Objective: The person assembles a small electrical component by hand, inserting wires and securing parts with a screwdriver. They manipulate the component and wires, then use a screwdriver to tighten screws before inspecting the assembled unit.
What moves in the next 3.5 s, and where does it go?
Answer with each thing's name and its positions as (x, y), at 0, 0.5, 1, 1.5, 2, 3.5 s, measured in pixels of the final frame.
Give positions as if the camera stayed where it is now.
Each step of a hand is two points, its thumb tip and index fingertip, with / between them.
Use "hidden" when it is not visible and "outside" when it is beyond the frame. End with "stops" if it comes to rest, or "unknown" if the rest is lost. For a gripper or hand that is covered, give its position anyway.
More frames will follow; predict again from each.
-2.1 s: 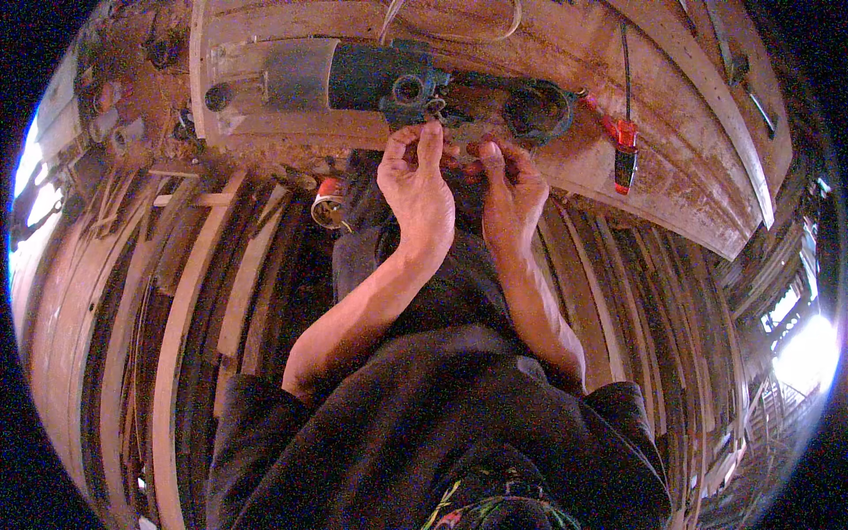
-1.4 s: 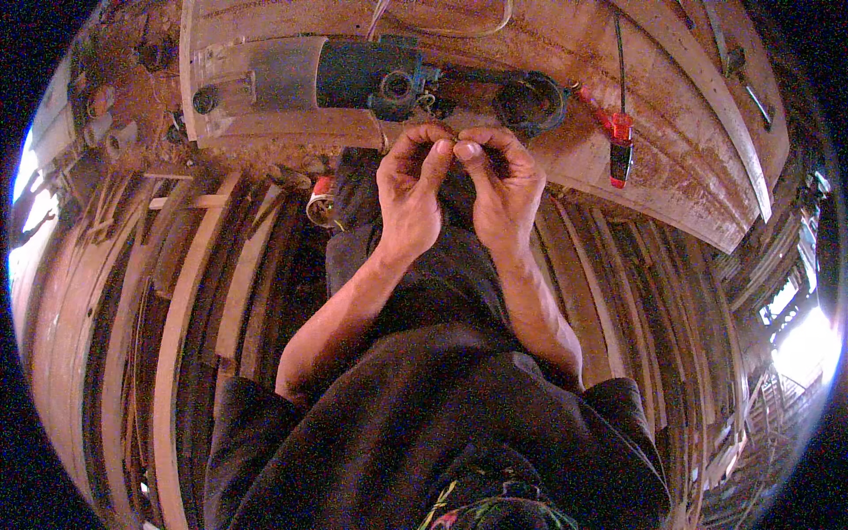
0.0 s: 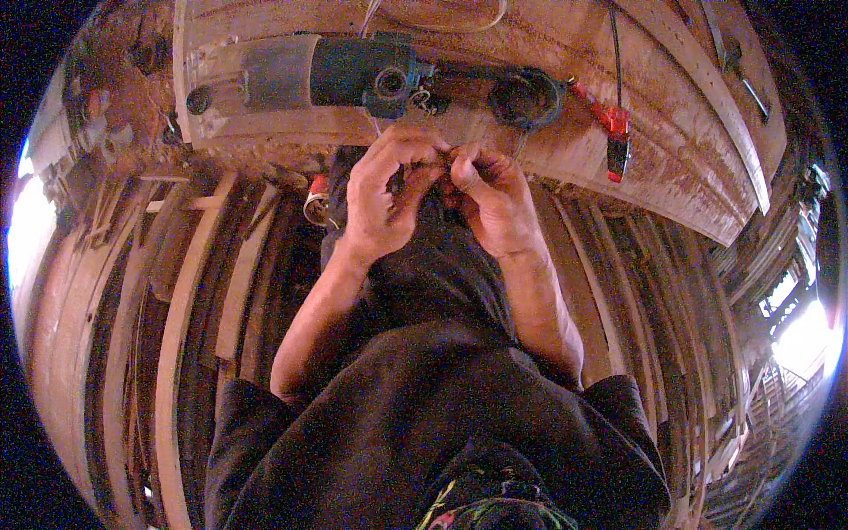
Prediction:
thin electrical wire: (484, 144) (486, 156) (481, 171) (480, 169) (486, 151) (451, 108)
small black electrical switch: (435, 105) (435, 105) (435, 105) (435, 105) hidden (422, 71)
left hand: (433, 167)/(432, 159) (415, 177)/(414, 169) (391, 185)/(403, 180) (396, 172)/(418, 165) (403, 112)/(423, 95) (400, 61)/(415, 48)
right hand: (447, 162)/(443, 171) (430, 179)/(428, 187) (410, 187)/(405, 192) (415, 178)/(411, 179) (452, 133)/(443, 138) (437, 79)/(441, 75)

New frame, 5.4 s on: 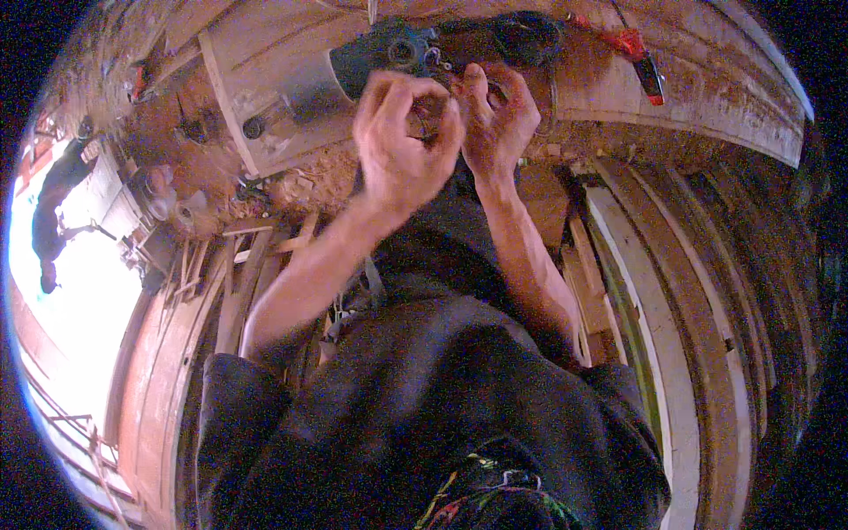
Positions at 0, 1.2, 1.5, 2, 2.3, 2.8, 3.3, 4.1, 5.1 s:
small black electrical switch: (445, 77) (466, 63) (470, 59) (458, 59) (451, 60) (458, 61) (453, 64) (461, 64) (469, 61)
left hand: (446, 106)/(439, 84) (468, 66)/(462, 71) (465, 64)/(457, 69) (460, 67)/(455, 66) (454, 67)/(452, 68) (463, 70)/(463, 77) (452, 72)/(456, 74) (461, 73)/(461, 76) (468, 71)/(464, 70)
right hand: (469, 69)/(479, 70) (485, 67)/(501, 66) (484, 63)/(499, 59) (452, 50)/(469, 48) (454, 55)/(472, 49) (457, 54)/(475, 51) (454, 59)/(468, 49) (451, 62)/(469, 57) (448, 56)/(474, 54)

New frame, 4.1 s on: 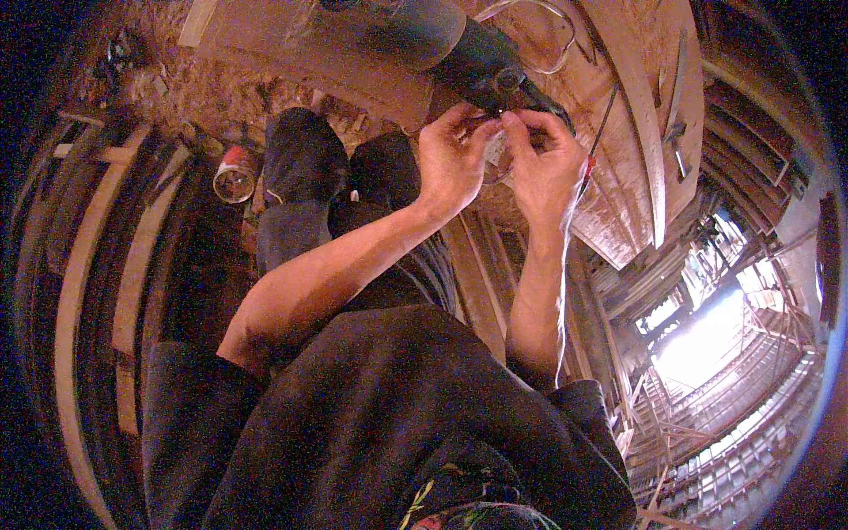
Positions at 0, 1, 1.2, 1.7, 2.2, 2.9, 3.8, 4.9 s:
right hand: (507, 118)/(514, 121) (508, 112)/(518, 122) (507, 110)/(519, 115) (511, 112)/(525, 112) (516, 114)/(527, 109) (515, 111)/(526, 108) (511, 118)/(520, 109) (512, 120)/(520, 111)

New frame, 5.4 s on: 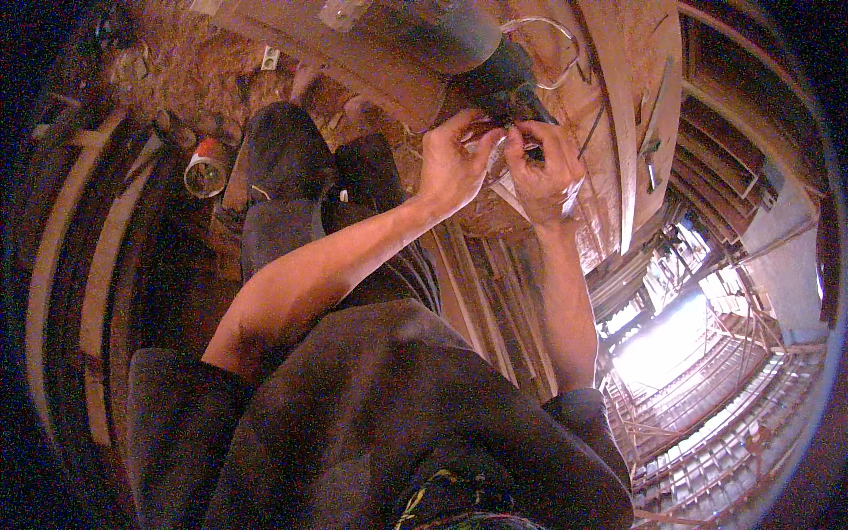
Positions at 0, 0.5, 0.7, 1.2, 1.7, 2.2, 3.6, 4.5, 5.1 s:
left hand: (497, 133)/(493, 122) (503, 132)/(492, 126) stops

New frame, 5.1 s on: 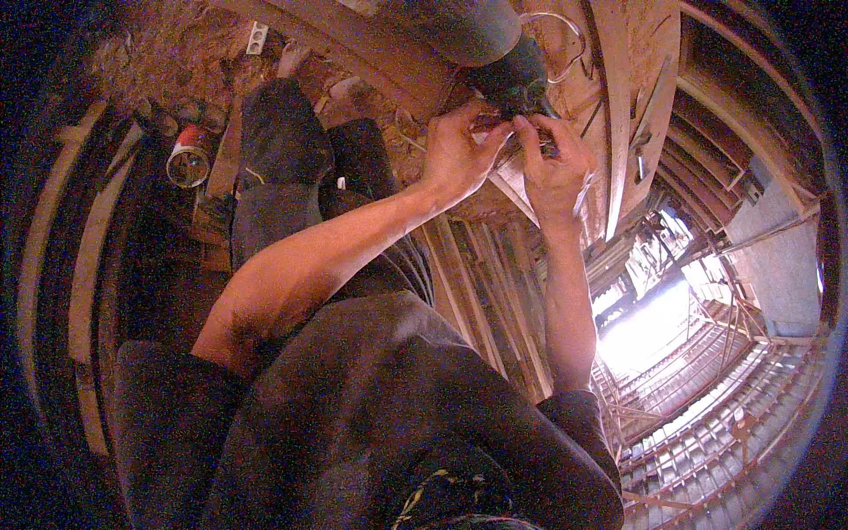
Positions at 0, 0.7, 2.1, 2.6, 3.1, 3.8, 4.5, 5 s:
red and black screwdriver: hidden hidden (575, 163) (575, 163) (575, 163) (558, 161) (572, 232) (575, 232)
thin electrical wire: (509, 158) (508, 158) (500, 166) (493, 166) (489, 169) (490, 180) stops
small black electrical switch: (509, 117) (508, 115) (505, 115) (495, 113) (491, 111) (496, 111) stops
right hand: (520, 119)/(532, 117) (522, 120)/(533, 115) (518, 125)/(525, 117) (513, 120)/(522, 115) (509, 122)/(517, 120) (546, 175)/(556, 172) (575, 266)/(598, 251) (579, 265)/(602, 250)

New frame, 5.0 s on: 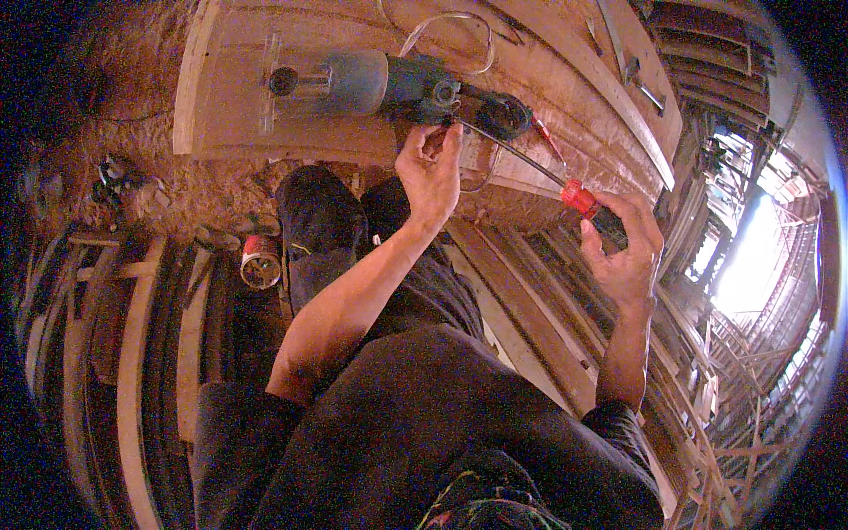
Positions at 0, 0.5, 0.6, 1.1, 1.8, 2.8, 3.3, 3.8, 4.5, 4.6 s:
red and black screwdriver: (571, 191) (573, 185) (570, 181) (572, 163) (566, 164) (564, 146) (559, 134) (565, 129) (565, 134) (559, 137)
right hand: (590, 220)/(601, 194) (613, 227)/(606, 191) (619, 227)/(608, 190) (627, 206)/(647, 171) (631, 209)/(638, 171) (625, 180)/(636, 136) (621, 165)/(639, 116) (621, 155)/(640, 109) (611, 170)/(617, 123) (603, 174)/(615, 124)

